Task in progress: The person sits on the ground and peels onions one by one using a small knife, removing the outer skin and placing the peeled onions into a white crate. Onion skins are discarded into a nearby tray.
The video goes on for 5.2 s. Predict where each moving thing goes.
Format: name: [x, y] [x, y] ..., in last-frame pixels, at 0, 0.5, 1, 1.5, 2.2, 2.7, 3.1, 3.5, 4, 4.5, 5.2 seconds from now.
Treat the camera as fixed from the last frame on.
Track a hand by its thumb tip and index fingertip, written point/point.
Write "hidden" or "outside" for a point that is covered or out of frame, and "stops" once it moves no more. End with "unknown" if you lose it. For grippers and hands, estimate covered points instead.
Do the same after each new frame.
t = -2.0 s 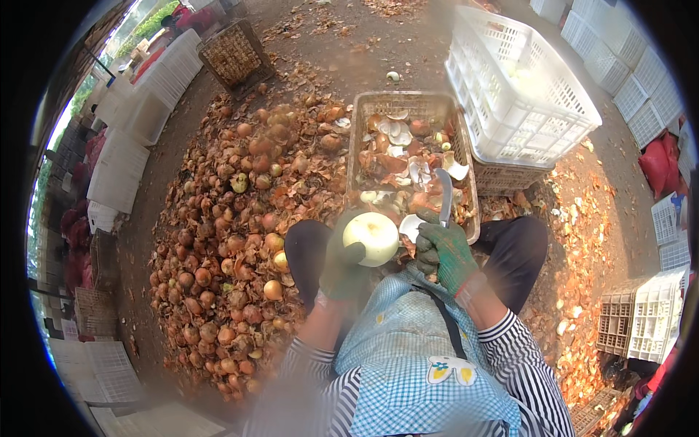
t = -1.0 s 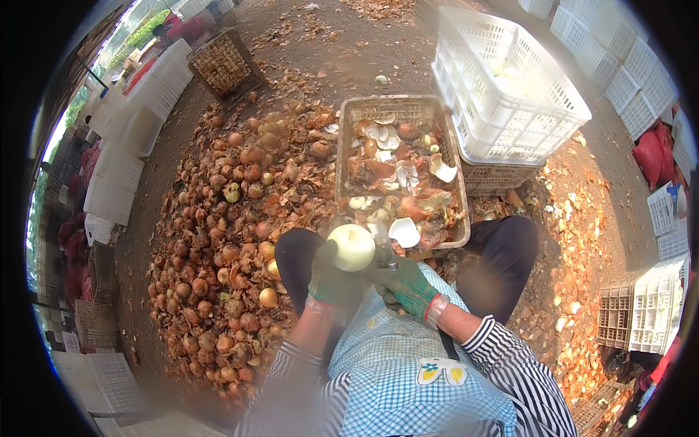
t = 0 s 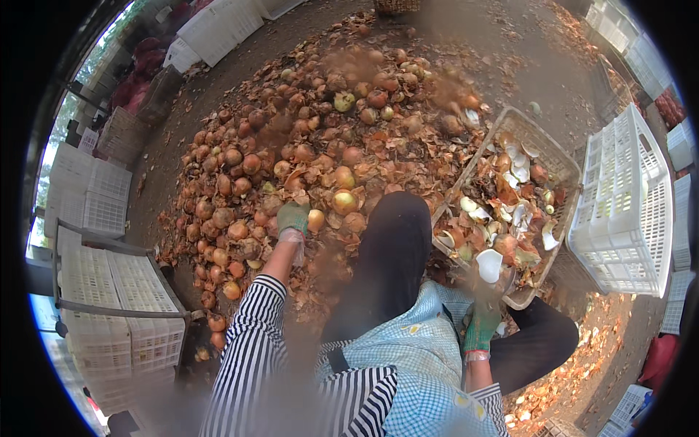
small curved knife: [507, 288] [492, 279] [489, 224] [482, 205] [488, 273] [485, 290] [503, 284] [500, 300] [488, 284] [502, 266] [499, 261]
large orange-green onion: [344, 202] [346, 193] [366, 142] [438, 167] [494, 269] [514, 295] [551, 306] [525, 302] [525, 304] [518, 260] [514, 257]
left hand: [307, 208]/[304, 207] [360, 197]/[338, 194] [370, 158]/[368, 146] [433, 194]/[435, 145] [468, 263]/[479, 213] [492, 297]/[486, 239] [515, 299]/[524, 244] [501, 283]/[502, 253] [500, 292]/[502, 253] [493, 265]/[490, 216] [477, 245]/[482, 225]
right hand: [480, 295]/[477, 294] [470, 289]/[470, 285] [463, 234]/[470, 222] [455, 229]/[475, 200] [471, 292]/[508, 249] [467, 301]/[508, 269] [482, 300]/[502, 276] [482, 308]/[518, 279] [475, 292]/[513, 267] [492, 282]/[528, 254] [492, 286]/[495, 260]

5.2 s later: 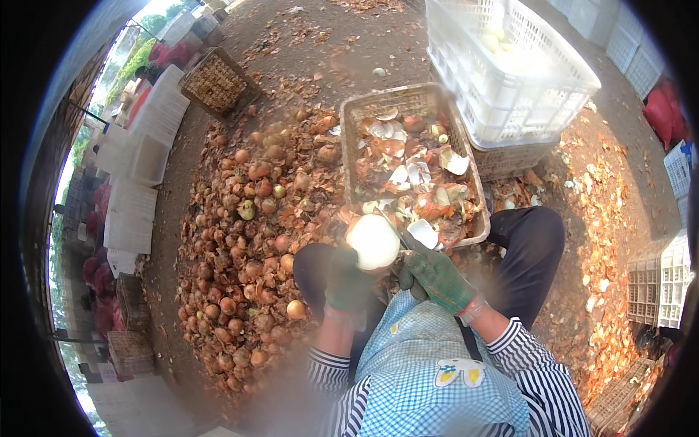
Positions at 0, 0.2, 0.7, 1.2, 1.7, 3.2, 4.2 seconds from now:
small curved knife: [400, 238] [412, 251] [401, 248] [428, 257] [457, 220] [446, 166] [422, 211]
large orange-green onion: [371, 241] [382, 248] [385, 265] [380, 249] [373, 244] [376, 243] [366, 243]
left hand: [357, 251]/[367, 225] [375, 265]/[369, 219] [377, 267]/[389, 235] [383, 253]/[374, 227] [382, 261]/[363, 210] [362, 251]/[380, 218] [341, 253]/[357, 207]
right hand: [407, 263]/[402, 239] [419, 243]/[402, 257] [416, 265]/[404, 265] [426, 279]/[431, 229] [448, 233]/[463, 198] [445, 186]/[443, 176] [445, 220]/[428, 268]

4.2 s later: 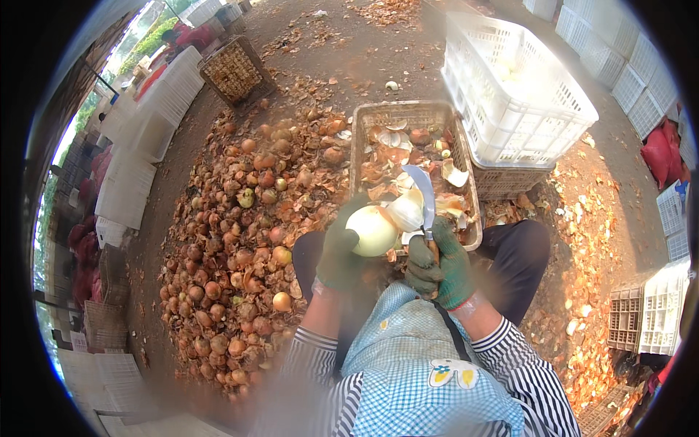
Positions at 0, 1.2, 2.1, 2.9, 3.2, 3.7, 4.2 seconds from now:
small curved knife: [427, 204] [437, 212] [434, 175] [417, 209] [420, 222] [396, 209] [360, 146]
large orange-green onion: [371, 231] [458, 100] hidden hidden hidden hidden hidden
small brown onion: hidden hidden hidden [348, 252] [340, 233] [326, 198] [335, 173]
left hand: [349, 233]/[364, 199] [416, 85]/[444, 95] [405, 191]/[390, 168] [339, 256]/[335, 249] [360, 247]/[363, 233] [326, 204]/[322, 196] [346, 216]/[312, 174]
right hand: [446, 215]/[428, 256] [432, 214]/[438, 204] [424, 191]/[453, 177] [406, 233]/[411, 227] [408, 237]/[415, 233] [387, 224]/[386, 227] [349, 173]/[349, 169]

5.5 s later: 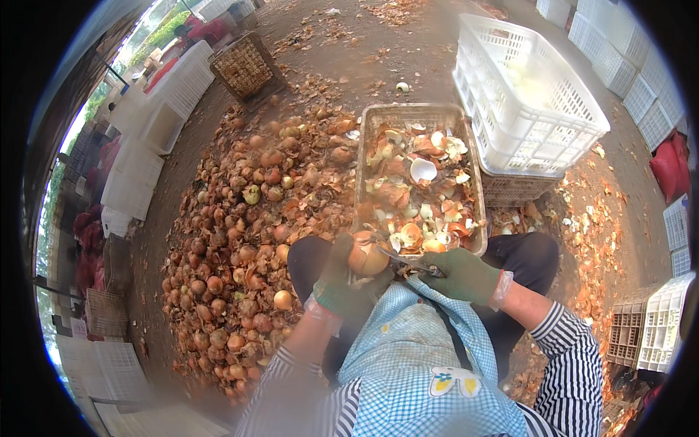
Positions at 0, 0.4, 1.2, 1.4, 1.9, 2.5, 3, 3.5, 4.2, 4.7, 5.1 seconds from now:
small curved knife: [406, 262] [422, 260] [401, 257] [430, 222] [426, 208] [436, 232] [444, 251] [461, 239] [472, 226] [439, 221] [420, 245]
small brown onion: [368, 253] [387, 258] hidden hidden hidden [375, 209] [390, 221] [397, 239] [421, 269] [399, 240] [404, 243]
left hand: [339, 238]/[375, 233] [358, 245]/[389, 237] [405, 258]/[415, 245] [418, 265]/[421, 251] [404, 277]/[408, 247] [360, 213]/[366, 205] [387, 228]/[385, 215] [402, 255]/[390, 227] [425, 269]/[420, 254] [394, 236]/[399, 223] [410, 241]/[396, 220]
right hand: [422, 280]/[421, 269] [442, 273]/[439, 263] [424, 274]/[421, 251] [432, 266]/[431, 257] [425, 251]/[426, 245] [448, 255]/[461, 215] [449, 273]/[448, 251] [449, 258]/[442, 258] [447, 256]/[444, 258] [426, 244]/[438, 219] [418, 263]/[427, 226]

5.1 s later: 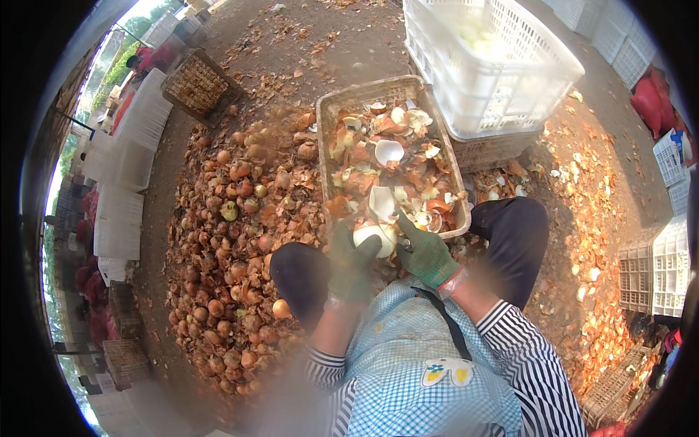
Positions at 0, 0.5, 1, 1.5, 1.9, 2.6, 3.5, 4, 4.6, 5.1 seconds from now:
small curved knife: [399, 232] [380, 220] [383, 230] [365, 247] [404, 208] [379, 233] [385, 236] [369, 235] [428, 231] [408, 217]
small brown onion: [375, 238] [366, 228] [351, 244] [356, 254] [340, 252] [344, 248] [351, 244] [352, 242] hidden hidden
left hand: [380, 235]/[365, 213] [363, 233]/[356, 213] [329, 248]/[352, 223] [380, 263]/[350, 230] [336, 260]/[341, 231] [330, 258]/[347, 229] [351, 258]/[350, 217] [337, 236]/[357, 222] [238, 183]/[245, 182] [293, 304]/[285, 311]
right hand: [400, 251]/[403, 210] [380, 247]/[391, 218] [388, 251]/[380, 259] [378, 270]/[378, 237] [403, 233]/[412, 210] [401, 239]/[382, 259] [396, 253]/[384, 266] [388, 251]/[398, 210] [422, 252]/[420, 252] [407, 238]/[413, 242]

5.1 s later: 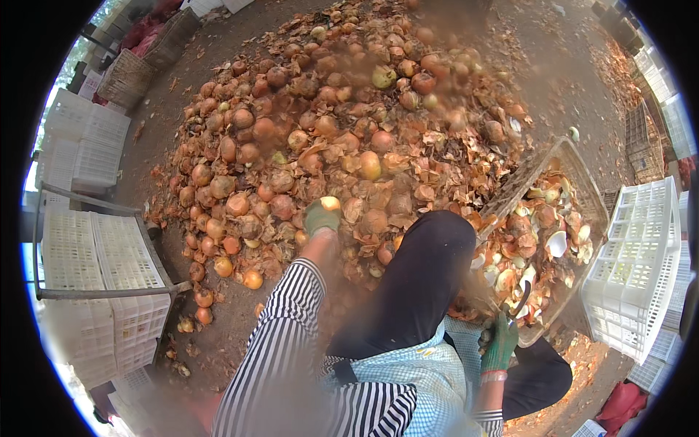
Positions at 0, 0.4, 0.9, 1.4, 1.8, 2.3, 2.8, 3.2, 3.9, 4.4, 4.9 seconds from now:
small curved knife: [520, 303] [522, 313] [516, 288] [506, 329] [535, 327] [589, 342] [575, 343] [587, 348] [543, 310] [553, 336] [555, 317]
golden yellow onion: [329, 205] [327, 201] [442, 178] [484, 325] [541, 344] [544, 358] [546, 341] [528, 323] [548, 340] [548, 354] [529, 347]
left hand: [336, 212]/[320, 206] [335, 196]/[328, 199] [419, 179]/[438, 145] [480, 310]/[506, 287] [526, 337]/[544, 283] [544, 342]/[548, 305] [537, 349]/[537, 307] [491, 281]/[525, 296] [538, 336]/[541, 284] [530, 340]/[540, 289] [513, 330]/[523, 272]
right hand: [502, 313]/[499, 318] [502, 322]/[504, 316] [501, 304]/[518, 267] [519, 350]/[527, 323] [510, 363]/[503, 349] [557, 350]/[547, 348] [544, 348]/[535, 340] [563, 349]/[556, 358] [532, 337]/[537, 312] [542, 348]/[554, 322] [543, 332]/[553, 307]

